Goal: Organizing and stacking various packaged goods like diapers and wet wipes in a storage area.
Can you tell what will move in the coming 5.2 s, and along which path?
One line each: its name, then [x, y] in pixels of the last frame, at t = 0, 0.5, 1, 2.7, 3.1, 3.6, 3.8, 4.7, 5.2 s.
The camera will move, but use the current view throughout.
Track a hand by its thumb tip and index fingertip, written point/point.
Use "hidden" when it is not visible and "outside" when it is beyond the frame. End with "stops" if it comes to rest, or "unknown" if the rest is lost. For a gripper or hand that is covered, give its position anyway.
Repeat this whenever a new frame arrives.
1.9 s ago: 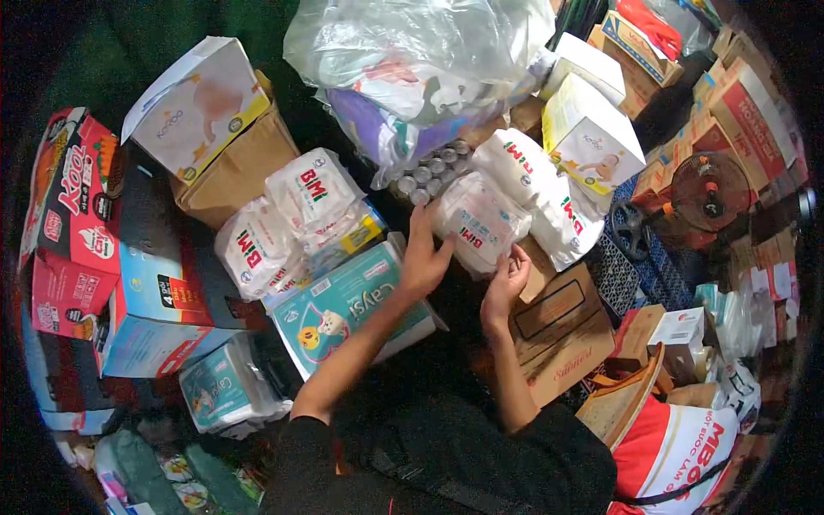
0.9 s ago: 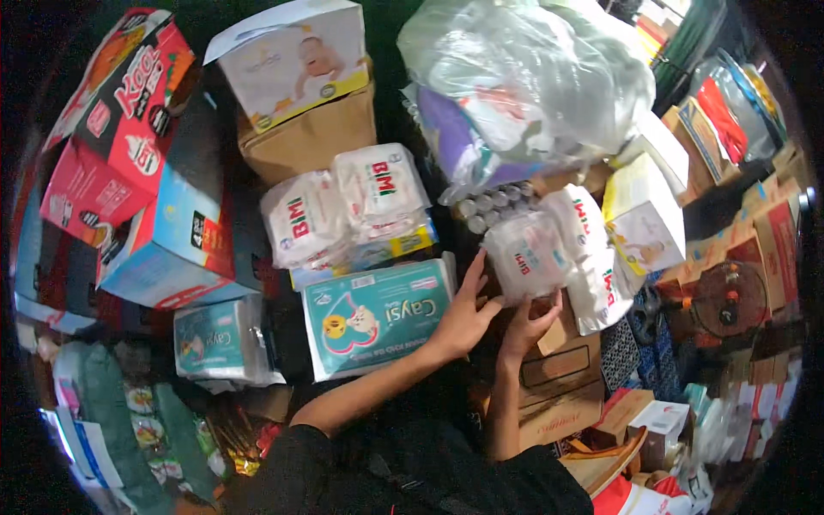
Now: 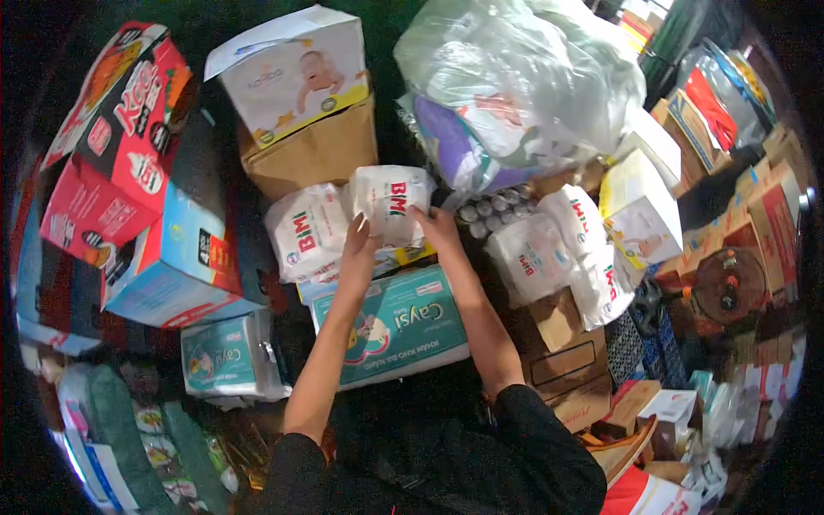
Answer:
white BIMI diaper pack: [389, 203] [439, 204] [563, 277] [555, 317] [562, 319] stops
left hand: [375, 235]/[359, 214] [397, 249]/[390, 226] [511, 305]/[512, 274] [332, 413]/[356, 423] [330, 354]/[330, 359] [348, 349]/[346, 353] [348, 350]/[347, 353] [347, 352]/[345, 352] [274, 301]/[270, 290]
right hand: [409, 211]/[414, 212] [472, 218]/[476, 206] [596, 303]/[603, 283] [549, 299]/[568, 276] [506, 289]/[514, 267] [470, 303]/[471, 282] [469, 296]/[467, 276] [393, 295]/[385, 272] [363, 245]/[359, 224]

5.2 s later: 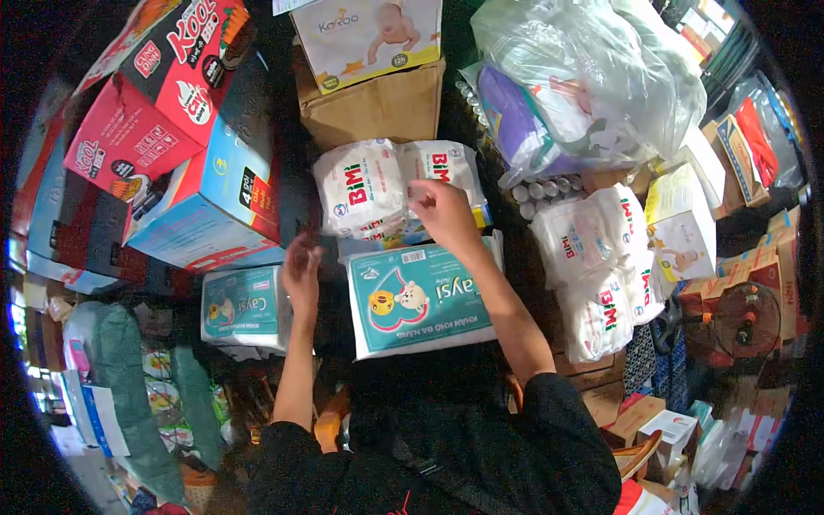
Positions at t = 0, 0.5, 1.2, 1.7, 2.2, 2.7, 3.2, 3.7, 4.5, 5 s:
white BIMI diaper pack: [360, 188] [360, 180] [510, 252] [628, 225] [632, 211] stops
white BIMI diaper pack: [440, 171] [440, 171] [440, 171] [440, 171] [440, 171] [440, 171] [437, 174] [445, 181] [662, 279] [653, 283]
left hand: [310, 253]/[307, 240] [332, 213]/[324, 200] [459, 295]/[454, 248] [583, 324]/[595, 280] [591, 332]/[607, 292] [562, 345]/[580, 310] [423, 207]/[408, 183] [425, 222]/[421, 194] [583, 378]/[599, 351] [568, 385]/[580, 369]
right hand: [414, 207]/[413, 184] [386, 186]/[398, 170] [557, 266]/[554, 247] [648, 260]/[641, 256] [657, 232]/[668, 246] [622, 217]/[640, 203] [476, 190]/[487, 177] [462, 181]/[472, 175] [671, 311]/[681, 307] [659, 300]/[684, 305]

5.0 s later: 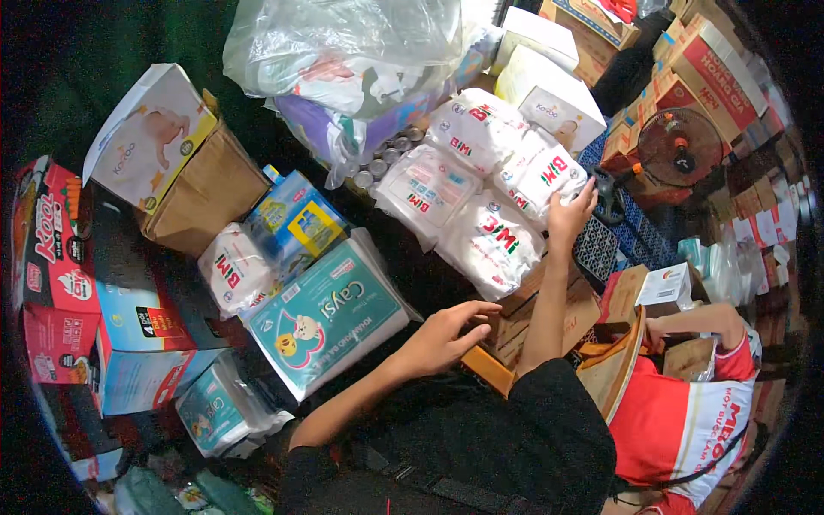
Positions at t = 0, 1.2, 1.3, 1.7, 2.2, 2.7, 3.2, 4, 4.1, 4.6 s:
white BIMI diaper pack: [237, 269] [234, 267] [236, 266] [234, 264] [224, 230] [380, 170] [438, 173] [435, 174] [429, 175] [428, 178]
left hand: [489, 331]/[497, 308] [227, 290]/[214, 286] [236, 287]/[221, 288] [247, 288]/[225, 288] [239, 280]/[222, 263] [364, 237]/[356, 204] [416, 211]/[404, 174] [348, 275]/[329, 231] [296, 313]/[276, 279] [199, 426]/[194, 424]
right hand: [560, 188]/[590, 176] [239, 264]/[248, 231] [246, 271]/[251, 238] [252, 269]/[255, 241] [245, 245]/[244, 208] [405, 204]/[422, 172] [433, 227]/[461, 202] [409, 230]/[422, 200] [383, 239]/[386, 208] [274, 442]/[263, 436]

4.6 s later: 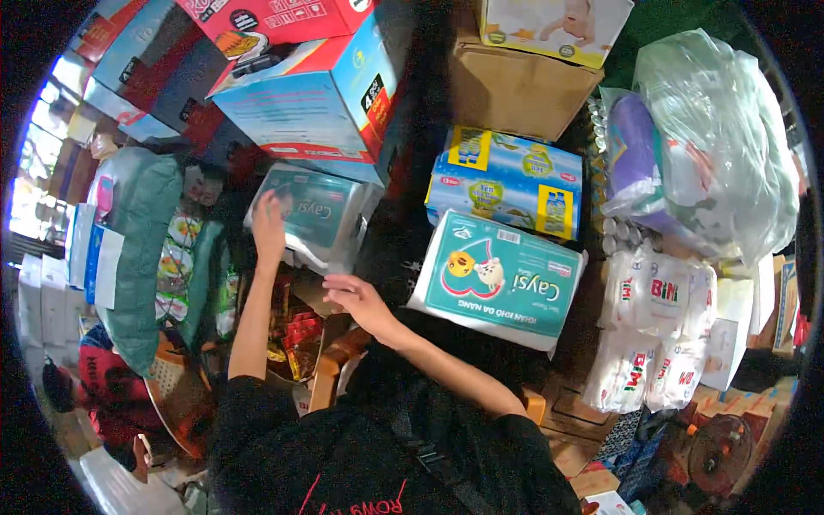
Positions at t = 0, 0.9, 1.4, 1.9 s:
teal Caysi dry wipes pack: [312, 211] [306, 227] [385, 227] [502, 188]
left hand: [277, 202]/[273, 194] [237, 226]/[237, 224] [276, 232]/[276, 236] [436, 167]/[424, 164]
right hand: [332, 294]/[326, 277] [345, 293]/[354, 257] [440, 285]/[469, 241] [561, 209]/[577, 198]

